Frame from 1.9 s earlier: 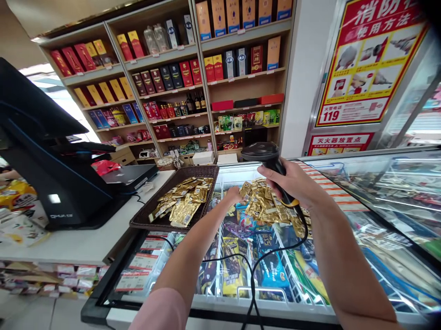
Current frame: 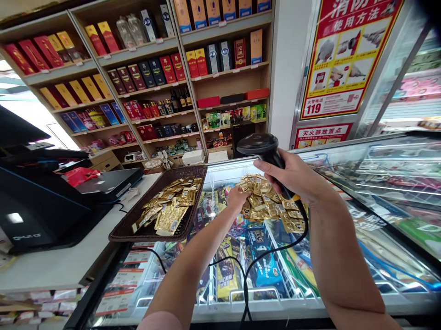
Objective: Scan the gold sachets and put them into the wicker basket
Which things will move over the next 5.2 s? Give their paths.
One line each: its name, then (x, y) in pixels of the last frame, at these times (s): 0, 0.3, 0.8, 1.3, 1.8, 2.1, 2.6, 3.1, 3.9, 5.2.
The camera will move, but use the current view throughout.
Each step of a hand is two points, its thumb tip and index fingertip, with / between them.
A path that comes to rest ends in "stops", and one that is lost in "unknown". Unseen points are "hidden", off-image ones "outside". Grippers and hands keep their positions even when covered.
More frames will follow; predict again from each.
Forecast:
black barcode scanner: (267, 156) (262, 159) (254, 167) (234, 191) (240, 176) (245, 175) (244, 174) (239, 174) stops
gold sachet: (246, 188) (234, 193) (206, 190) (175, 193) (180, 189) hidden hidden hidden hidden hidden
gold sachet: hidden hidden (219, 217) (219, 217) (219, 217) (219, 217) (227, 208) (197, 184) (179, 182) hidden
left hand: (249, 192)/(243, 193) (230, 185)/(229, 188) (209, 174)/(210, 177) (187, 171)/(186, 175) (180, 175)/(178, 173) (214, 188)/(215, 184) (231, 223)/(224, 205) (210, 185)/(209, 185) (180, 185)/(179, 182) (206, 191)/(203, 190)
right hand: (252, 164)/(264, 167) (248, 167)/(259, 170) (242, 179)/(253, 181) (228, 215)/(232, 205) (234, 196)/(237, 190) (236, 192)/(242, 188) (235, 194)/(242, 188) (230, 190)/(238, 189) (226, 184)/(238, 187) (228, 182)/(240, 187)

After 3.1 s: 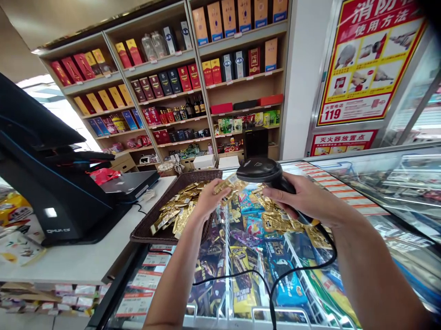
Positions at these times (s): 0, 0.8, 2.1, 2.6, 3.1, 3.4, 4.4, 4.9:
black barcode scanner: (270, 179) (267, 177) (271, 175) (259, 185) (264, 182) (274, 176) (309, 160) (269, 176)
gold sachet: (227, 187) (201, 184) hidden hidden hidden hidden hidden hidden
gold sachet: hidden hidden (225, 187) (211, 183) (204, 192) (199, 191) hidden hidden
left hand: (232, 189)/(230, 189) (199, 188)/(197, 185) (227, 195)/(223, 193) (212, 194)/(210, 191) (204, 197)/(199, 193) (187, 188)/(175, 178) unknown
right hand: (262, 196)/(267, 195) (256, 189)/(266, 193) (260, 187)/(269, 193) (250, 199)/(266, 206) (255, 195)/(268, 201) (262, 187)/(275, 194) (293, 166)/(298, 172) (258, 188)/(270, 195)

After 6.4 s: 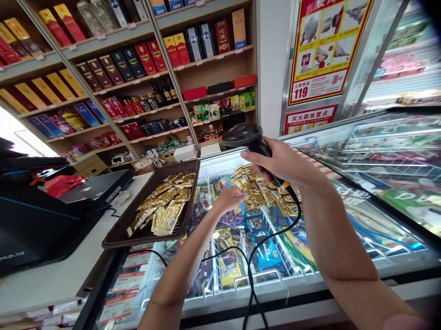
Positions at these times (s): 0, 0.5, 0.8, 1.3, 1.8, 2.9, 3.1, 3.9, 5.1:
black barcode scanner: (254, 147) (249, 150) (231, 163) (223, 175) (225, 173) (252, 147) (240, 153) (225, 173) (258, 143)
gold sachet: (252, 199) (234, 197) (177, 181) (172, 183) (144, 198) (146, 205) hidden hidden hidden
gold sachet: hidden hidden hidden hidden hidden (233, 184) (202, 176) (186, 177) hidden
left hand: (248, 195)/(243, 197) (234, 204)/(230, 198) (187, 189)/(187, 188) (185, 191)/(185, 189) (149, 196)/(137, 191) (229, 189)/(227, 189) (199, 182)/(199, 183) (180, 181)/(182, 181) (249, 186)/(241, 187)
right hand: (239, 156)/(253, 158) (235, 161)/(248, 163) (220, 177)/(234, 179) (214, 196)/(225, 192) (216, 192)/(231, 190) (239, 159)/(251, 163) (229, 167)/(242, 171) (214, 191)/(224, 190) (243, 159)/(250, 159)

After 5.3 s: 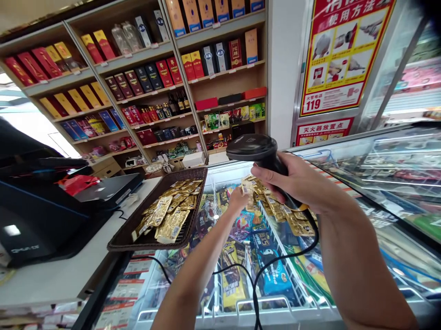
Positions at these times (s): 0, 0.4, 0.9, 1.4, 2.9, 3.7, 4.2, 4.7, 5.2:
black barcode scanner: (264, 158) (245, 171) (231, 189) (232, 186) (267, 161) (237, 181) (235, 182) (275, 157) (292, 147)
gold sachet: (238, 189) (188, 194) (146, 201) (162, 202) (153, 214) hidden hidden hidden hidden
gold sachet: hidden hidden hidden hidden (238, 211) (194, 180) (168, 193) hidden hidden
gold sachet: hidden hidden hidden hidden hidden hidden hidden (246, 188) (257, 180)
right hand: (249, 176)/(258, 174) (233, 190)/(241, 186) (219, 212)/(229, 205) (221, 206)/(231, 203) (254, 180)/(264, 181) (224, 200)/(240, 202) (225, 202)/(241, 203) (257, 168)/(269, 171) (273, 155)/(281, 161)

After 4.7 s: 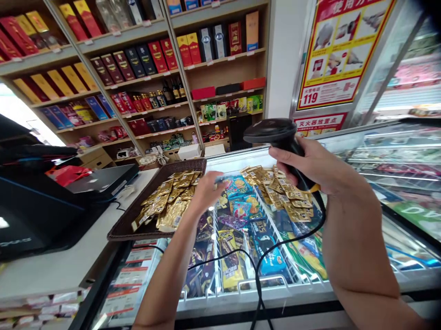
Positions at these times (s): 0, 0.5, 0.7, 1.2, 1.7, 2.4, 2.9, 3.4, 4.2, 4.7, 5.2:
black barcode scanner: (283, 145) (301, 134) (293, 140) (242, 166) (238, 172) (241, 171) (283, 141) (286, 140) (239, 171) (239, 172) (272, 147)
gold sachet: (252, 175) (257, 170) (249, 168) (193, 171) (192, 174) (158, 198) hidden hidden hidden hidden hidden
gold sachet: hidden hidden hidden hidden hidden hidden hidden (240, 179) (186, 172) (164, 183) hidden
left hand: (228, 180)/(225, 175) (265, 178)/(260, 180) (248, 178)/(244, 178) (191, 177)/(189, 179) (188, 179)/(186, 180) (140, 191)/(132, 188) unknown
right hand: (266, 155)/(275, 159) (284, 142)/(288, 149) (277, 150)/(283, 156) (230, 183)/(244, 185) (227, 190)/(239, 190) (231, 189)/(240, 189) (267, 147)/(277, 151) (270, 147)/(278, 152) (226, 186)/(238, 189) (227, 188)/(239, 190) (259, 158)/(268, 163)

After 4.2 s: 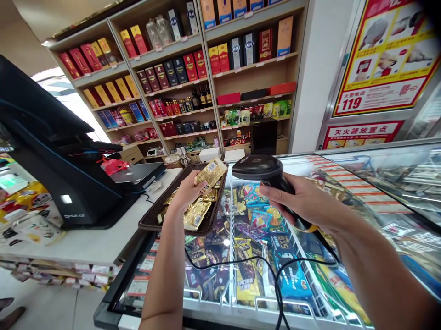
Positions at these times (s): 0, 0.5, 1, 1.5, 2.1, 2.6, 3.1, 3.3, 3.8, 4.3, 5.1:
black barcode scanner: (270, 177) (270, 178) (310, 155) (365, 136) (282, 167) (272, 175) (273, 174) (291, 162) (370, 134) (360, 140) (277, 175)
gold sachet: (212, 173) (189, 182) hidden hidden hidden hidden hidden hidden hidden hidden hidden
gold sachet: hidden hidden hidden (291, 184) (223, 176) (217, 176) (187, 199) (198, 195) (198, 195) (198, 195) hidden
gold sachet: hidden hidden hidden hidden hidden hidden hidden hidden hidden (288, 202) (222, 177)
left hand: (208, 183)/(206, 179) (189, 184)/(185, 181) (217, 175)/(212, 167) (293, 193)/(283, 197) (216, 177)/(216, 179) (212, 178)/(212, 179) (184, 189)/(182, 192) (205, 184)/(203, 184) (314, 189)/(303, 191) (298, 206)/(284, 195) (224, 180)/(220, 179)
right hand: (257, 192)/(266, 196) (257, 194)/(267, 197) (295, 166)/(303, 172) (345, 142)/(338, 153) (271, 179)/(283, 188) (259, 190)/(275, 199) (260, 188)/(273, 193) (278, 175)/(289, 180) (343, 139)/(341, 147) (336, 146)/(332, 154) (266, 193)/(275, 194)

